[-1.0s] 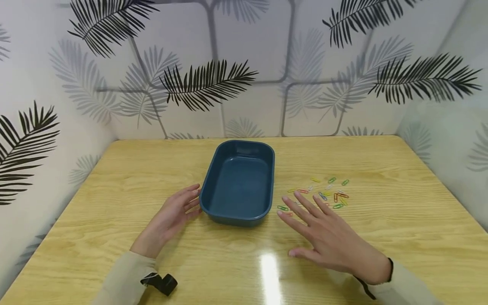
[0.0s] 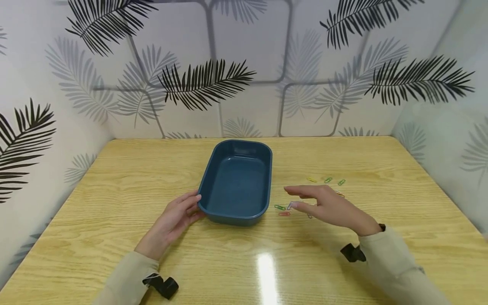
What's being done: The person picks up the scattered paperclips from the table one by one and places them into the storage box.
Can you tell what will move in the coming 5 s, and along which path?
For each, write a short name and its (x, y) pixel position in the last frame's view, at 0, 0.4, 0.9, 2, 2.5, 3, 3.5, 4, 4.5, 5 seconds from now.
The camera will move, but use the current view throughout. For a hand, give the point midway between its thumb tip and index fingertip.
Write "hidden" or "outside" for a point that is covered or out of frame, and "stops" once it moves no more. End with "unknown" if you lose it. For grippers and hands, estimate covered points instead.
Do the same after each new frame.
green paperclip: (342, 182) (342, 182) (342, 182) hidden hidden hidden hidden (336, 169) (325, 169) (313, 169)
right hand: (286, 193) (296, 170) (320, 159) (333, 180) (334, 182) (334, 182) (335, 179) (329, 168) (320, 165) (309, 164)

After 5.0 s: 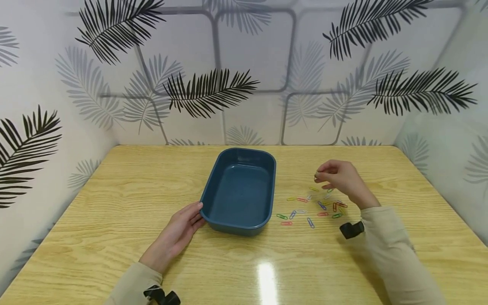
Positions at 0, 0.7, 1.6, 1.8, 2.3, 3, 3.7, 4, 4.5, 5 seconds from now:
green paperclip: (316, 177) (296, 179) (276, 186) (270, 188) (262, 194) (261, 196) hidden hidden hidden hidden
right hand: (311, 172) (295, 174) (275, 181) (271, 183) (264, 189) (263, 190) (271, 187) (287, 180) (314, 172) (330, 182)

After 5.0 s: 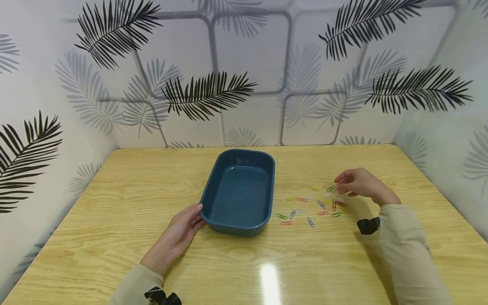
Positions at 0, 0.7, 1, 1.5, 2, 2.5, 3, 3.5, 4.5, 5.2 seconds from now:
white paperclip: hidden hidden hidden hidden hidden hidden hidden hidden (310, 180) (294, 184)
right hand: (329, 182) (330, 195) (331, 196) (331, 197) (331, 197) (330, 194) (329, 194) (332, 190) (306, 174) (291, 179)

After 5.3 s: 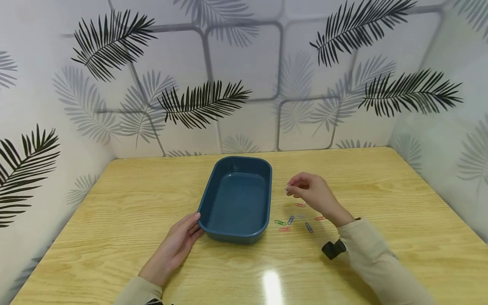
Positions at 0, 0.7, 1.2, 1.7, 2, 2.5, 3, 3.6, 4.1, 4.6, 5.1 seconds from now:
white paperclip: (287, 190) (261, 202) (256, 207) (254, 212) hidden hidden hidden hidden hidden hidden hidden
right hand: (285, 185) (263, 197) (258, 202) (257, 202) (257, 204) (263, 195) (279, 181) (301, 174) (326, 180) (330, 199) (329, 202)

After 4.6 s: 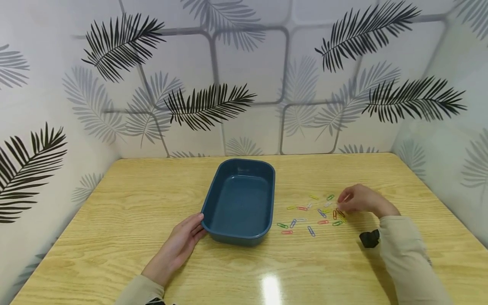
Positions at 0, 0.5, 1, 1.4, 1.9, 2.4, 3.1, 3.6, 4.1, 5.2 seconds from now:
red paperclip: (340, 213) hidden hidden hidden hidden (321, 202) (309, 201) (300, 204) (288, 208) (265, 218)
right hand: (332, 202) (332, 206) (331, 204) (330, 200) (325, 196) (315, 192) (304, 189) (295, 192) (284, 198) (264, 208)

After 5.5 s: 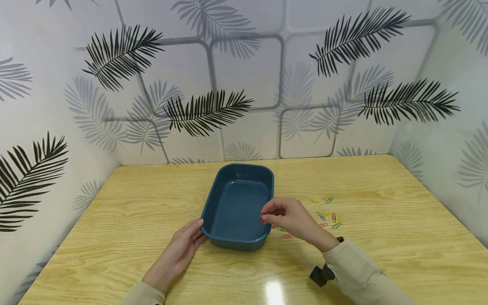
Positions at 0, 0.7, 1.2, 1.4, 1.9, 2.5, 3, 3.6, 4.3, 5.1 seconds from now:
right hand: (262, 212) (261, 213) (262, 213) (270, 208) (296, 189) (311, 187) (323, 192) (330, 208) (334, 212) (333, 212)

